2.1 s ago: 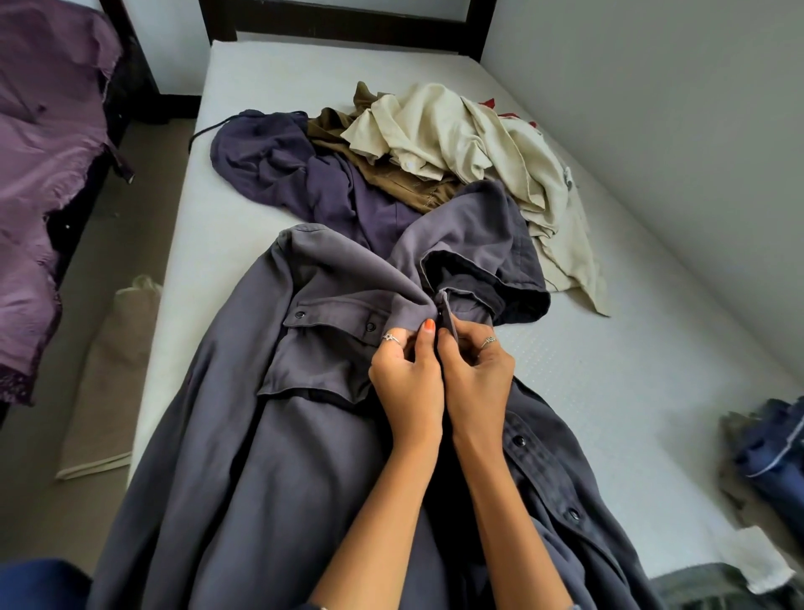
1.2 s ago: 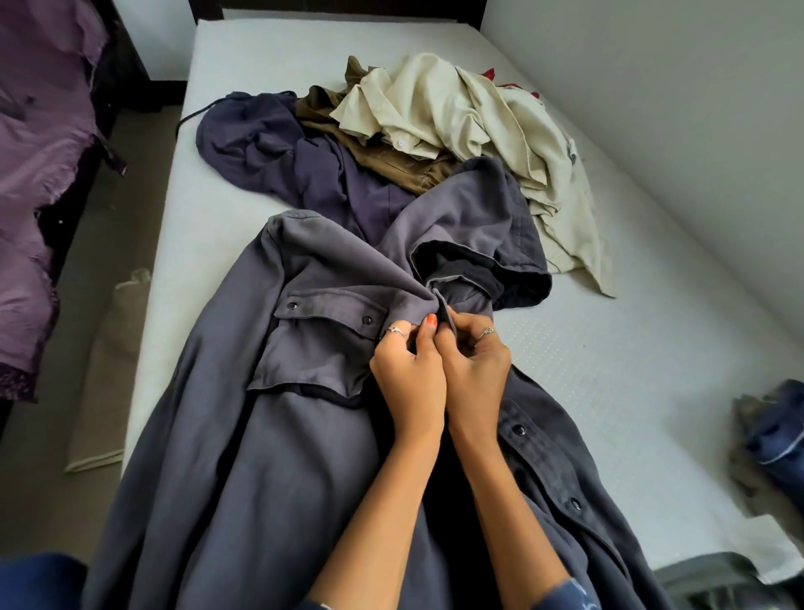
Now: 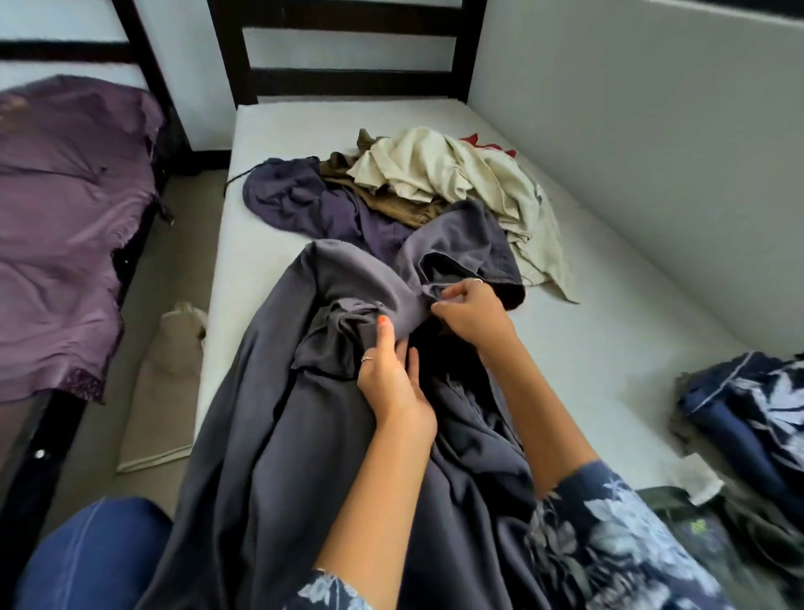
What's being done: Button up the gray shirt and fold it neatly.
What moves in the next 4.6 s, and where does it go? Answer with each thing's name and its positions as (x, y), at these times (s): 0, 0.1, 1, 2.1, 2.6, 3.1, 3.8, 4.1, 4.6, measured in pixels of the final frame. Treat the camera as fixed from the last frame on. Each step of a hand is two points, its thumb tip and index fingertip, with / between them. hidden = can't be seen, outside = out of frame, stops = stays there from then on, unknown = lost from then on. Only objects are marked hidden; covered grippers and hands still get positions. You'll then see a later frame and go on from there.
gray hooded button-up shirt: (358, 428) (351, 436) (405, 486) (358, 464) (357, 469) (346, 455) (423, 511) (423, 511) (418, 532)
left hand: (390, 319)/(398, 323) (387, 331)/(397, 335) (414, 346)/(414, 360) (410, 351)/(419, 363) (414, 352)/(420, 368) (374, 317)/(389, 322) (396, 375)/(401, 369) (403, 385)/(408, 385) (415, 417)/(406, 404)
right hand: (435, 306)/(439, 303) (447, 348)/(454, 321) (429, 353)/(436, 364) (423, 354)/(424, 356) (430, 353)/(431, 365) (464, 299)/(455, 301) (561, 418)/(559, 386) (565, 399)/(558, 396) (454, 426)/(449, 435)

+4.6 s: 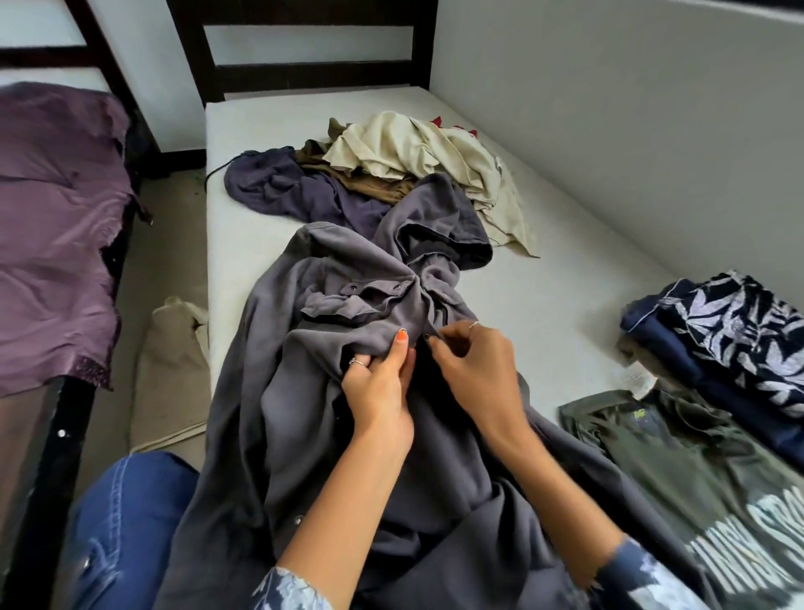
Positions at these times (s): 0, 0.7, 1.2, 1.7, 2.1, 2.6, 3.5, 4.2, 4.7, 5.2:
gray hooded button-up shirt: (415, 421) (347, 419) (337, 417) (338, 413) (328, 404) (376, 371) (380, 403) (376, 406) stops
left hand: (404, 337)/(396, 327) (408, 352)/(416, 346) (407, 352)/(416, 347) (405, 349)/(417, 346) (363, 333)/(376, 333) (419, 352)/(413, 348) (419, 402)/(422, 401) (420, 398)/(422, 395) (418, 395)/(430, 417) (420, 396)/(430, 420)
right hand: (436, 337)/(433, 345) (416, 342)/(415, 340) (410, 350)/(412, 350) (412, 352)/(412, 358) (439, 317)/(436, 323) (468, 350)/(453, 328) (435, 401)/(433, 400) (429, 402)/(429, 403) (426, 403)/(428, 408) (429, 408)/(432, 419)

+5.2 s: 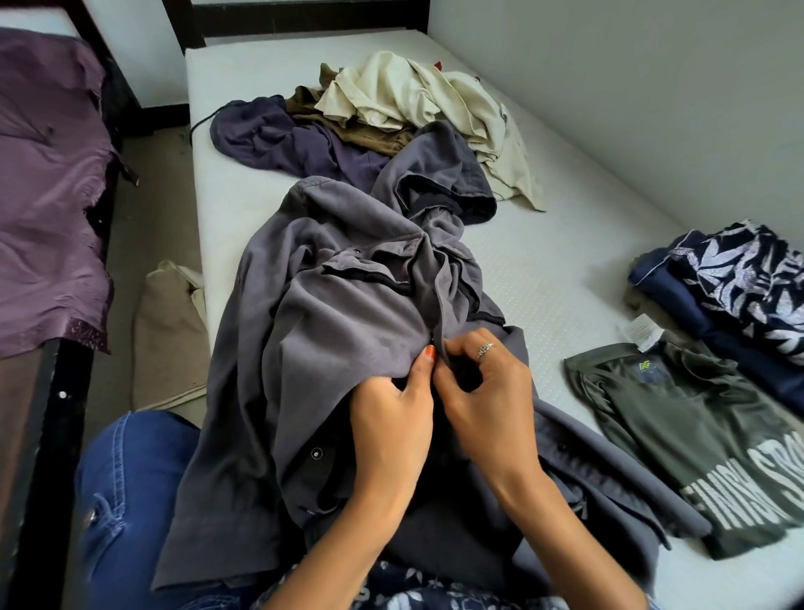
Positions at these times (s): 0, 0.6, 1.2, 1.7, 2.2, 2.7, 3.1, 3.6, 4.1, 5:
gray hooded button-up shirt: (383, 358) (373, 350) (410, 328) (407, 370) (390, 362) (386, 374) (382, 374) (382, 371) (366, 354) (357, 300)
left hand: (427, 343)/(437, 367) (429, 327)/(443, 324) (408, 247)/(413, 230) (373, 327)/(383, 323) (417, 391)/(431, 385) (442, 395)/(458, 389) (456, 390)/(447, 377) (467, 380)/(457, 373) (470, 311)/(485, 308) (427, 204)/(441, 203)
right hand: (436, 356)/(440, 366) (451, 321)/(454, 331) (434, 175)/(436, 179) (507, 332)/(498, 327) (513, 380)/(529, 393) (452, 384)/(458, 389) (456, 383)/(453, 380) (452, 384)/(449, 374) (459, 316)/(453, 304) (444, 226)/(434, 199)

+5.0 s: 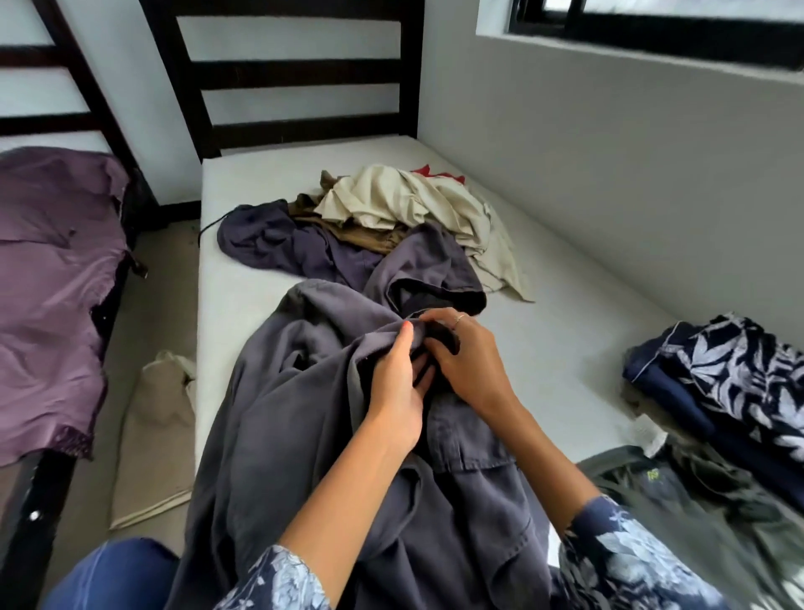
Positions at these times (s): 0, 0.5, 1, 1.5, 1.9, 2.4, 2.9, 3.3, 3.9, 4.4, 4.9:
gray hooded button-up shirt: (345, 421) (342, 426) (379, 455) (372, 454) (370, 478) (362, 514) (362, 511) (365, 496) (360, 494) (360, 478) (364, 475)
left hand: (412, 324)/(427, 320) (398, 383)/(401, 375) (447, 466)/(442, 448) (444, 447)/(457, 435) (457, 477)/(460, 447) (480, 502)/(476, 473) (492, 513)/(483, 466) (496, 493)/(487, 460) (495, 485)/(514, 449) (478, 463)/(480, 438) (467, 455)/(456, 424)
right hand: (431, 341)/(420, 316) (450, 312)/(442, 310) (526, 392)/(523, 407) (504, 390)/(508, 378) (564, 501)/(565, 500) (481, 513)/(498, 502) (496, 504)/(497, 507) (492, 483)/(499, 503) (499, 464)/(502, 481) (483, 462)/(488, 478) (482, 465)/(486, 467)

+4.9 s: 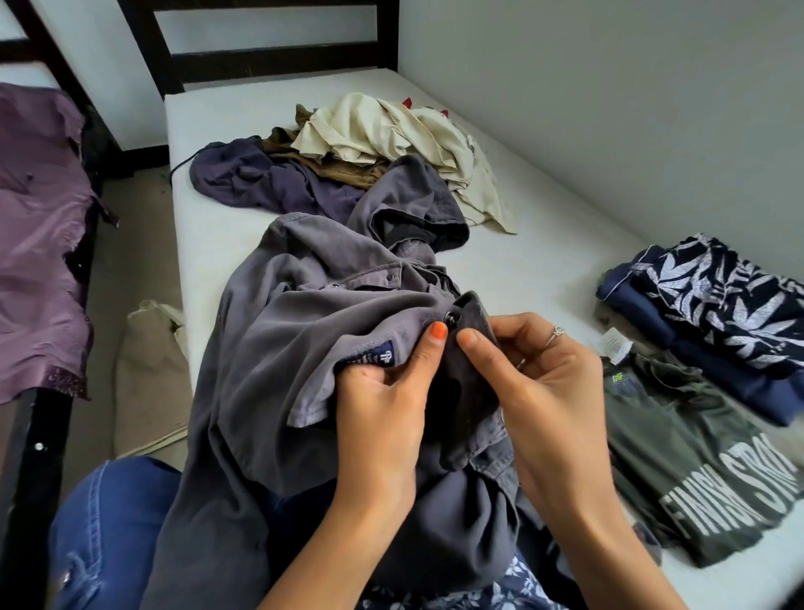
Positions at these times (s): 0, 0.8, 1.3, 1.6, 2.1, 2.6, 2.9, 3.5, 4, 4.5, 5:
gray hooded button-up shirt: (352, 350) (356, 354) (353, 348) (352, 345) (352, 359) (361, 366) (363, 366) (361, 371) (361, 380) (367, 389) (372, 384)
left hand: (446, 325)/(436, 309) (464, 337)/(461, 317) (461, 333)/(462, 326) (429, 333)/(429, 318) (436, 345)/(435, 340) (436, 361)/(441, 348) (442, 369)/(441, 410) (430, 368)/(437, 363) (434, 372)/(423, 352) (356, 540)/(388, 532) (344, 266)/(353, 290)
right hand: (459, 336)/(463, 335) (459, 334)/(480, 340) (466, 331)/(485, 339) (436, 333)/(449, 337) (464, 351)/(438, 350) (441, 390)/(423, 386) (454, 376)/(430, 370) (446, 360)/(479, 381) (427, 360)/(430, 363) (425, 460)/(453, 457) (445, 332)/(442, 346)

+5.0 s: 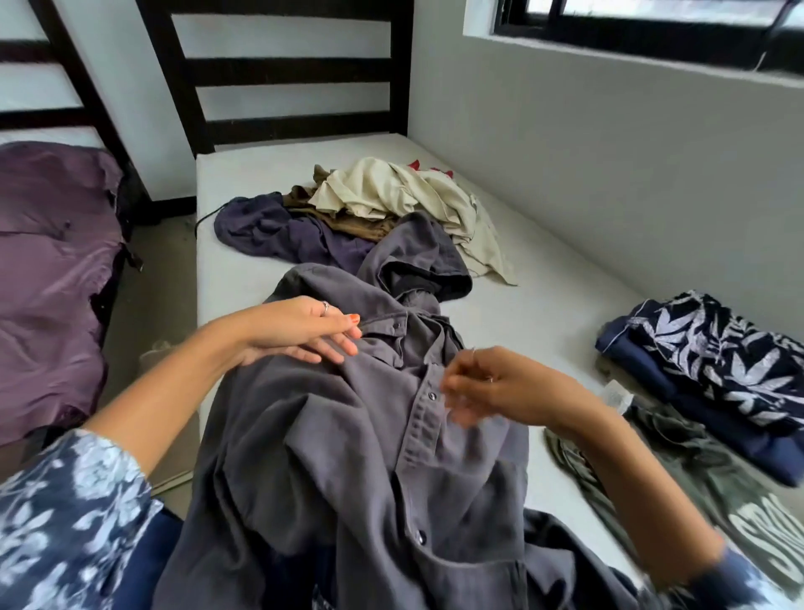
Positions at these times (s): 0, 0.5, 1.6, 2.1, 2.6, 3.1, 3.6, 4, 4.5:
gray hooded button-up shirt: (377, 434) (376, 400) (388, 409) (421, 202) outside outside (538, 40) outside outside
left hand: (355, 320)/(361, 341) (309, 296)/(287, 281) (451, 332)/(455, 329) (349, 149)/(345, 138) (391, 72)/(383, 83) outside outside outside outside
right hand: (448, 384)/(445, 398) (423, 299)/(413, 292) (403, 293)/(412, 299) (427, 19)/(426, 36) outside outside outside outside outside

